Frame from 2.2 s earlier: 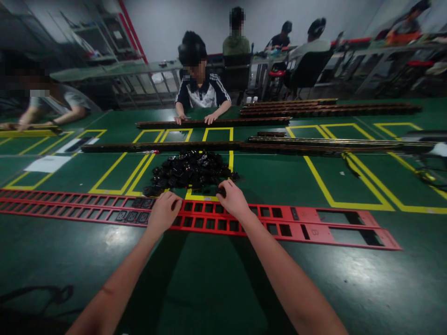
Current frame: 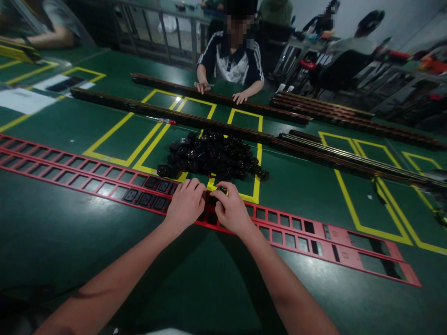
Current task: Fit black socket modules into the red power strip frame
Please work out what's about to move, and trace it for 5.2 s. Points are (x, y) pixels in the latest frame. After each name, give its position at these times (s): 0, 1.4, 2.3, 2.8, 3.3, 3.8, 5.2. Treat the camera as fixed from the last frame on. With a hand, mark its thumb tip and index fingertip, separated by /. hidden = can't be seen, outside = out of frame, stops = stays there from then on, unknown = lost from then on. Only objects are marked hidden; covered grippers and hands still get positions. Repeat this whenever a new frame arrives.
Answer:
left hand: (200, 194)/(203, 194) (201, 193)/(204, 194) (203, 193)/(205, 193) (204, 194)/(205, 193) (206, 194)/(206, 193) (209, 203)/(213, 195) (210, 203)/(213, 194)
right hand: (220, 201)/(209, 195) (216, 205)/(210, 195) (212, 201)/(210, 196) (213, 200)/(210, 194) (215, 197)/(214, 196) (221, 192)/(219, 185) (223, 192)/(220, 183)

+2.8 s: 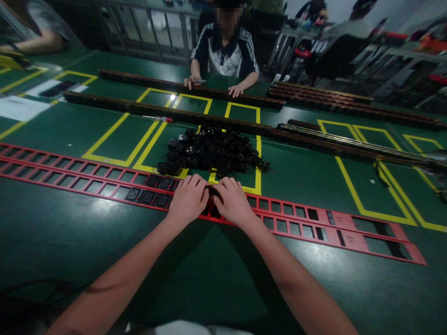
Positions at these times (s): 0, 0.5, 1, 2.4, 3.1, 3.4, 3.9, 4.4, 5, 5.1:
black socket module: hidden hidden (223, 174) (217, 179) (217, 181) (220, 182) (215, 189) (217, 193) stops
left hand: (206, 188)/(207, 187) (208, 189)/(208, 188) (212, 197)/(215, 189) (213, 197)/(215, 188) (213, 197)/(215, 188) (213, 196)/(215, 188) (211, 192)/(211, 183) (212, 192)/(211, 185) (213, 194)/(216, 187) (214, 195)/(217, 187)
right hand: (215, 194)/(212, 188) (217, 191)/(216, 190) (223, 186)/(221, 179) (224, 185)/(221, 177) (223, 187)/(218, 176) (223, 187)/(221, 177) (221, 189)/(213, 179) (234, 181)/(235, 170) (237, 181)/(237, 168) (238, 181)/(237, 174)

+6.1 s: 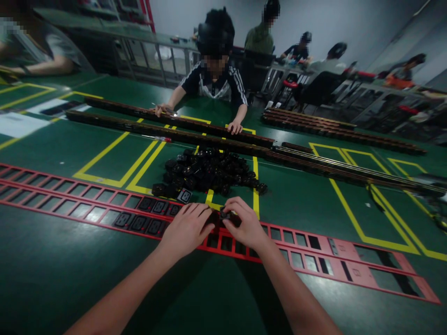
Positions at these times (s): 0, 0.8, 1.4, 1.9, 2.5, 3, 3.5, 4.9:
black socket module: (230, 217) (226, 220) (204, 236) (200, 238) hidden hidden hidden hidden
black socket module: hidden hidden hidden hidden hidden hidden (229, 202) (213, 239)
left hand: (211, 223)/(213, 212) (207, 221)/(213, 213) (188, 210)/(203, 208) (192, 209)/(204, 210) (198, 214)/(207, 213) (207, 217)/(211, 214) (210, 223)/(219, 217) (200, 220)/(210, 211)
right hand: (227, 219)/(223, 214) (225, 221)/(218, 211) (196, 248)/(203, 226) (197, 244)/(203, 242) (195, 243)/(202, 241) (223, 204)/(221, 193) (227, 203)/(225, 200) (207, 248)/(213, 242)

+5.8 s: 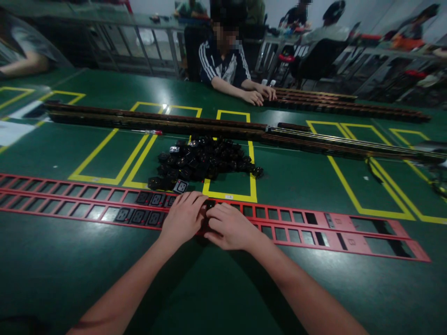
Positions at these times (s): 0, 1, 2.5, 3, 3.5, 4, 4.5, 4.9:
black socket module: (257, 171) (250, 169) (243, 187) (241, 187) (241, 189) (242, 186) (229, 205) (226, 208)
right hand: (204, 235)/(211, 230) (240, 186)/(241, 173) (239, 188)/(235, 180) (238, 190)/(235, 182) (238, 192)/(237, 186) (241, 186)/(236, 181) (227, 207)/(222, 201) (223, 211)/(222, 209)

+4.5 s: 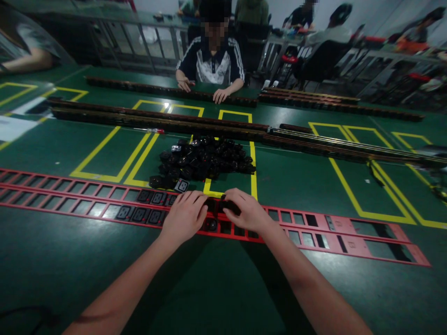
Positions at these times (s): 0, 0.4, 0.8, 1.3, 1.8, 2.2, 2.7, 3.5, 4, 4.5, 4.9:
black socket module: (250, 169) (250, 169) (250, 169) (251, 169) (254, 184) (251, 188) (253, 189) (247, 195) (243, 195) (224, 228) (224, 229)
right hand: (227, 208)/(222, 202) (223, 212)/(222, 210) (220, 215)/(222, 210) (250, 185)/(249, 171) (252, 187)/(250, 179) (244, 188)/(247, 182) (243, 187)/(250, 190) (238, 199)/(243, 194) (234, 200)/(235, 190) (217, 234)/(221, 227) (216, 236)/(220, 227)

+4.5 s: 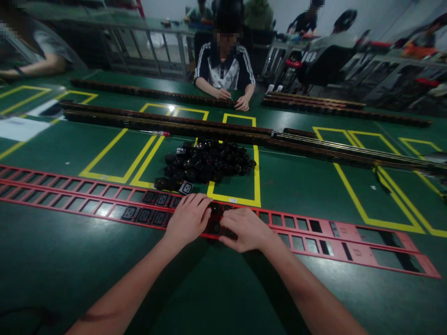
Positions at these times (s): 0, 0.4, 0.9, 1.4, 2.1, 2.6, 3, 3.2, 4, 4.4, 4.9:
black socket module: hidden hidden hidden (249, 170) (250, 175) (251, 188) (251, 190) (252, 189) (246, 201) (245, 205) (244, 207)
right hand: (221, 237)/(225, 230) (219, 238)/(223, 230) (230, 209)/(230, 207) (245, 189)/(243, 183) (248, 188)/(248, 175) (249, 190)/(247, 184) (245, 190)/(246, 185) (249, 187)/(249, 187) (240, 202)/(240, 197) (236, 212)/(234, 204) (238, 218)/(242, 205)

